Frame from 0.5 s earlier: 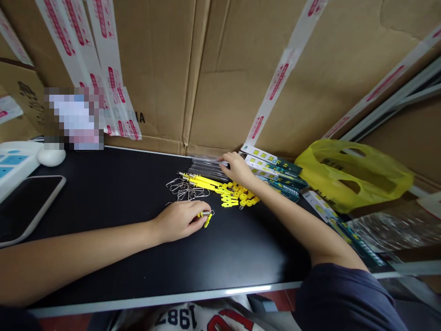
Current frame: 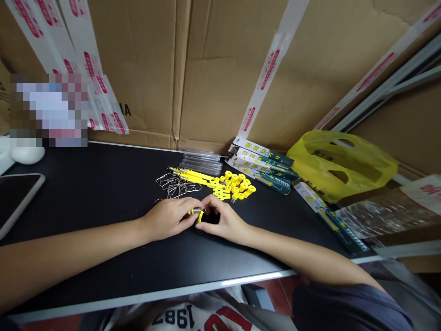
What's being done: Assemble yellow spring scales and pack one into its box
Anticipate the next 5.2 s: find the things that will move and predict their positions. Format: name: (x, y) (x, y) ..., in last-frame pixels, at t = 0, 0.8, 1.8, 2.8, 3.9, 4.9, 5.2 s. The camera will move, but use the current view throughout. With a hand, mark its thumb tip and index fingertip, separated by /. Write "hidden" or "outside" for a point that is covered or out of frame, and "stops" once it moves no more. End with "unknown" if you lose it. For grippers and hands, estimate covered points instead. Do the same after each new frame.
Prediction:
yellow spring scale: (191, 212) (187, 210) hidden hidden (182, 215) (204, 215) (203, 214)
small yellow plastic hanger piece: (201, 217) (205, 210) (209, 223) (212, 221) hidden hidden (221, 201)
left hand: (195, 214)/(201, 212) (197, 212)/(197, 211) (196, 217)/(201, 219) (196, 216)/(204, 213) (197, 230)/(202, 225) (200, 228)/(215, 226) (193, 206)/(209, 195)
right hand: (197, 226)/(201, 213) (209, 212)/(204, 212) (208, 219)/(207, 228) (210, 217)/(212, 227) (214, 205)/(206, 195) (214, 210)/(213, 203) (216, 208)/(221, 202)

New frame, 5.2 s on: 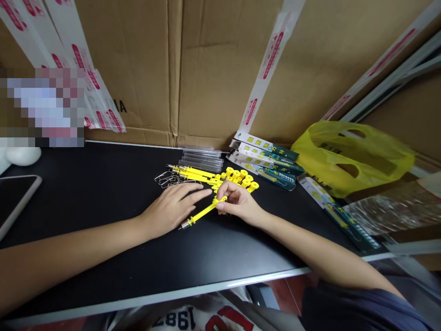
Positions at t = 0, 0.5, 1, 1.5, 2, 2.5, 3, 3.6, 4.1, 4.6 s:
yellow spring scale: (203, 213) (191, 218) (188, 212) (190, 219) (200, 220) (195, 217) (199, 221) (199, 219) (196, 220) (195, 224)
small yellow plastic hanger piece: (221, 200) (212, 214) (200, 210) (204, 221) (206, 221) (203, 219) (204, 222) (203, 218) (202, 221) (202, 226)
metal wire hook: hidden hidden (211, 205) (209, 217) (212, 216) (205, 225) (202, 228) (202, 207) (206, 216) (208, 221)
left hand: (193, 205)/(209, 193) (197, 220)/(205, 207) (196, 216)/(202, 207) (197, 220)/(197, 222) (198, 222)/(198, 219) (198, 220)/(197, 218) (197, 222)/(214, 212) (196, 220)/(204, 214) (198, 221)/(208, 210) (198, 224)/(214, 210)
right hand: (216, 207)/(221, 200) (208, 223)/(209, 215) (219, 200)/(218, 195) (212, 209)/(211, 208) (213, 206)/(212, 204) (209, 218)/(205, 212) (207, 231)/(204, 208) (206, 219)/(204, 211) (204, 229)/(213, 230) (202, 239)/(216, 239)

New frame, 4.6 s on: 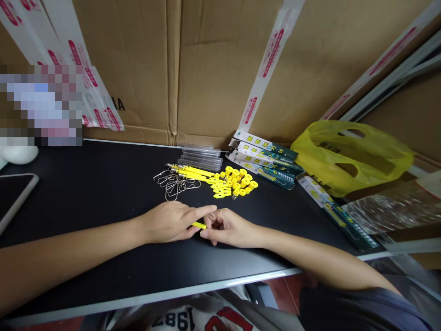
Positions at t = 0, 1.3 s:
right hand: (201, 238)/(214, 238) (199, 231)/(202, 245)

